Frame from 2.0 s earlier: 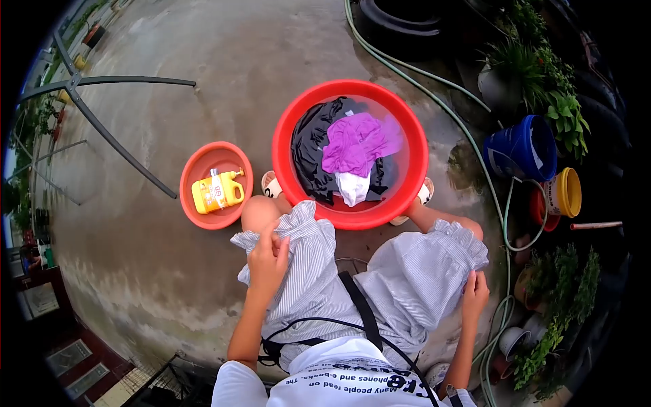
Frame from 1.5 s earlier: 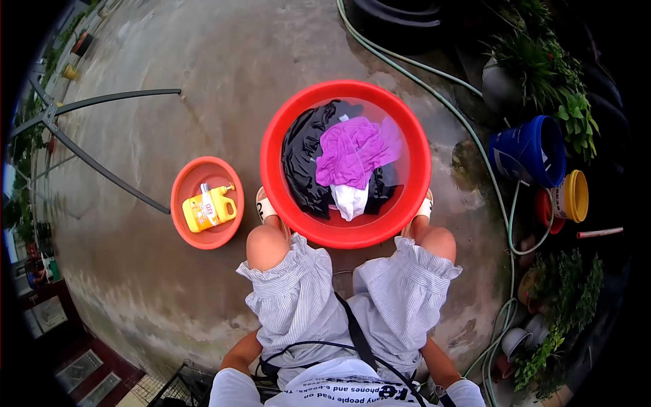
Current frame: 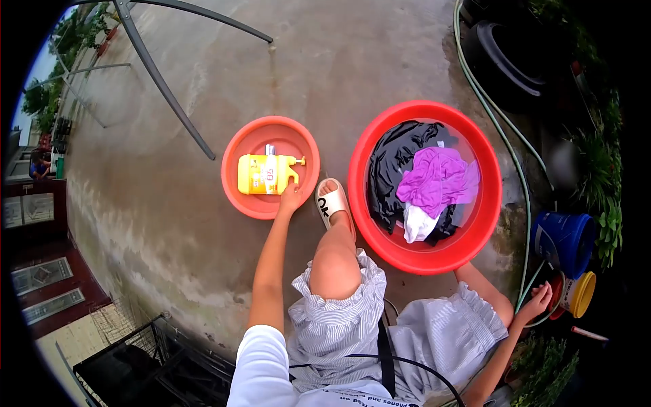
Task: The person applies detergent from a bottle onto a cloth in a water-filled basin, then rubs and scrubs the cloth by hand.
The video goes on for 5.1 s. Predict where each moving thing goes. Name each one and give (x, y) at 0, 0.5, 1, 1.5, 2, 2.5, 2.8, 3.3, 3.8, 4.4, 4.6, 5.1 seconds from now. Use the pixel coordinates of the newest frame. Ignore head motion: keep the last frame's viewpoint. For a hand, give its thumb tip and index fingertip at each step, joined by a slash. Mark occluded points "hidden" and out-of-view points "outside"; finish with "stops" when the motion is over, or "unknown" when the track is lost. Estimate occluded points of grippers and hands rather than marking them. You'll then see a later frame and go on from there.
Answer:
yellow detergent pump bottle: (265, 174) (267, 174) (269, 158) (445, 187) (482, 271) (480, 258) (475, 253) (479, 254) (504, 254) (551, 252) (527, 244) (496, 243)
left hand: (300, 188)/(296, 184) (306, 181)/(294, 179) (274, 169)/(270, 169) (428, 224)/(419, 212) (461, 292)/(455, 276) (465, 288)/(461, 274) (456, 291)/(459, 276) (464, 292)/(476, 277) (450, 269)/(452, 260) (451, 275)/(452, 268) (445, 271)/(445, 262) (435, 227)/(430, 218)
right hand: (546, 288)/(546, 282) (411, 220)/(409, 216) (406, 246)/(409, 244) (475, 270)/(494, 244) (489, 281)/(502, 267) (474, 258)/(497, 245) (467, 265)/(496, 250) (488, 256)/(492, 245) (521, 259)/(527, 252) (557, 251)/(560, 247) (533, 242)/(539, 239) (499, 244)/(504, 241)

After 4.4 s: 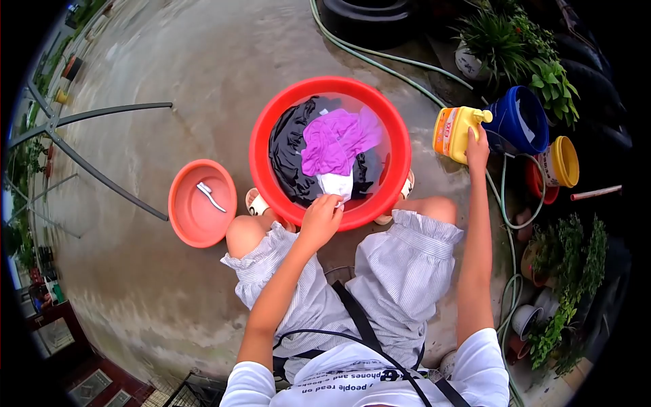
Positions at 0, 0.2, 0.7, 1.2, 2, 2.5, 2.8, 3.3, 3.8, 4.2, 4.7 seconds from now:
yellow detergent pump bottle: (459, 133) (442, 146) (424, 166) stops
purple cloth: (339, 140) (339, 140) (339, 140) (340, 137) (322, 137) (305, 170) (319, 158) (323, 131) (344, 127) (339, 131) (322, 133)
left hand: (341, 208)/(340, 202) (340, 209)/(338, 202) (342, 181)/(336, 176) (326, 164)/(310, 155) (288, 137)/(295, 134) (290, 171)/(293, 169) (302, 155)/(304, 154) (291, 124)/(293, 123) (310, 127)/(312, 117) (323, 133)/(340, 149) (291, 117)/(296, 113)
right hand: (470, 129)/(476, 124) (450, 139)/(458, 134) (427, 164)/(433, 158) (433, 163)/(442, 160) (365, 140)/(364, 133) (312, 189)/(315, 162) (324, 178)/(329, 166) (354, 122)/(350, 117) (359, 100)/(356, 95) (341, 106)/(339, 96) (354, 110)/(350, 104)

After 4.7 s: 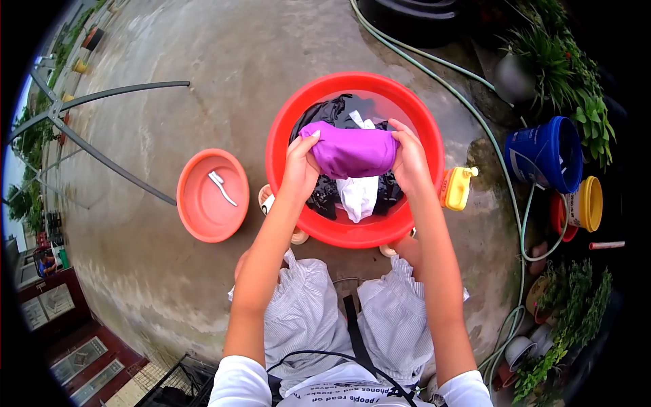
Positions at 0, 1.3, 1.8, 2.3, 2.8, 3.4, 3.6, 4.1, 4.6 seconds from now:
purple cloth: (352, 151) (340, 140) (372, 148) (361, 140) (340, 127) (338, 134) (349, 139) (349, 134) (389, 129)
left hand: (316, 132)/(324, 126) (278, 119)/(283, 121) (323, 159)/(345, 169) (307, 135)/(314, 133) (336, 153)/(324, 117) (335, 136)/(331, 123) (336, 137)/(338, 127) (299, 140)/(310, 136) (361, 161)/(335, 115)
right hand: (395, 131)/(390, 120) (387, 137)/(377, 132) (407, 126)/(406, 98) (424, 121)/(424, 100) (368, 131)/(360, 114) (366, 172)/(371, 136) (338, 181)/(343, 146) (395, 124)/(403, 106) (410, 121)/(411, 97)

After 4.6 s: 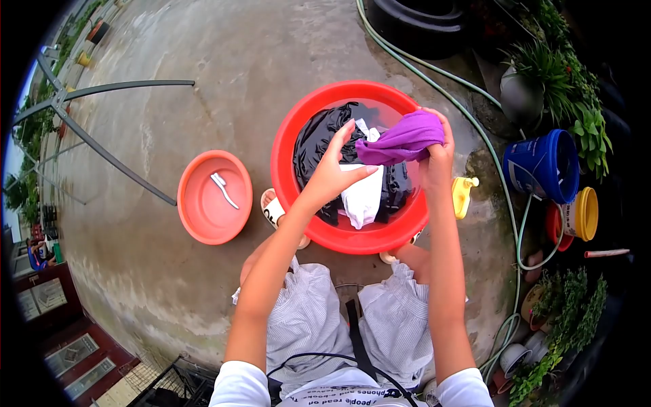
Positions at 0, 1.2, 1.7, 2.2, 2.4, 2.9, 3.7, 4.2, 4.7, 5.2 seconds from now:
purple cloth: (403, 139) (366, 156) (391, 159) (378, 179) (377, 180) (372, 158) (367, 138) (375, 137) (362, 129) (330, 128)
left hand: (376, 169)/(351, 123) (365, 154)/(367, 146) (396, 175)/(388, 155) (387, 194)/(393, 178) (385, 194)/(393, 180) (383, 174)/(386, 163) (383, 153)/(377, 138) (383, 152)/(378, 139) (376, 147)/(370, 132) (335, 134)/(337, 117)
right hand: (423, 133)/(425, 110) (387, 136)/(393, 126) (392, 134)/(393, 136) (382, 140)/(385, 147) (380, 142)/(384, 147) (390, 138)/(399, 111) (354, 185)/(347, 173) (348, 189)/(343, 172) (345, 184)/(347, 176) (350, 167)/(360, 140)

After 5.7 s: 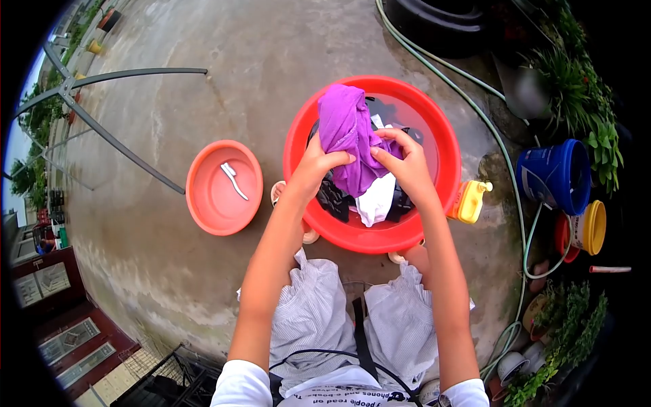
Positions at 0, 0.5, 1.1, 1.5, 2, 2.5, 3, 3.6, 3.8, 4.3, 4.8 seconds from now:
purple cloth: (351, 137) (388, 139) (388, 160) (400, 146) (364, 147) (371, 144) (408, 182) (384, 183) (381, 186) (383, 186) (409, 166)
left hand: (351, 153)/(347, 123) (351, 155)/(347, 131) (374, 183)/(378, 161) (391, 164)/(390, 144) (332, 124)/(335, 118) (340, 121)/(346, 113) (394, 155)/(396, 156) (370, 182)/(362, 178) (371, 191)/(363, 180) (369, 183)/(363, 177) (389, 140)/(402, 143)
right hand: (373, 150)/(375, 137) (444, 119)/(436, 111) (403, 133)/(395, 131) (437, 123)/(420, 111) (400, 152)/(395, 144) (423, 149)/(428, 139) (443, 196)/(444, 197) (403, 183)/(401, 176) (385, 187)/(387, 179) (395, 187)/(388, 182) (444, 179)/(440, 163)

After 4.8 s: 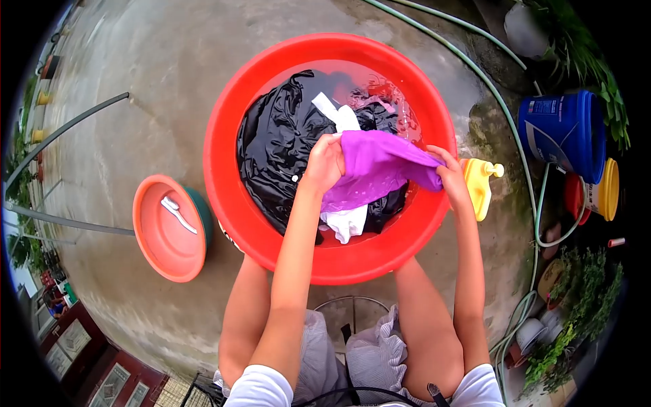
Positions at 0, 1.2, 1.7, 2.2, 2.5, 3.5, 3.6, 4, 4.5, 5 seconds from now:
yellow detergent pump bottle: (477, 187) (477, 187) (477, 187) (473, 196) (474, 197) (471, 197) (472, 196) (469, 197) (468, 190) (475, 210)
purple cloth: (378, 166) (436, 163) (446, 171) (449, 172) (447, 172) (448, 172) (450, 171) (448, 173) (444, 174) (371, 239)
left hand: (336, 135)/(360, 135) (460, 170)/(465, 167) (462, 154)/(472, 157) (465, 155)/(477, 160) (466, 158)/(475, 160) (468, 159)/(474, 160) (469, 160)/(475, 160) (466, 159)/(473, 158) (462, 158)/(468, 160) (366, 178)/(375, 231)
right hand: (435, 172)/(426, 148) (510, 164)/(511, 157) (489, 159)/(483, 151) (488, 160)/(482, 155) (492, 159)/(486, 154) (490, 158)/(485, 151) (489, 157)/(484, 149) (489, 159)/(484, 153) (488, 156)/(485, 149) (482, 161)/(487, 144)

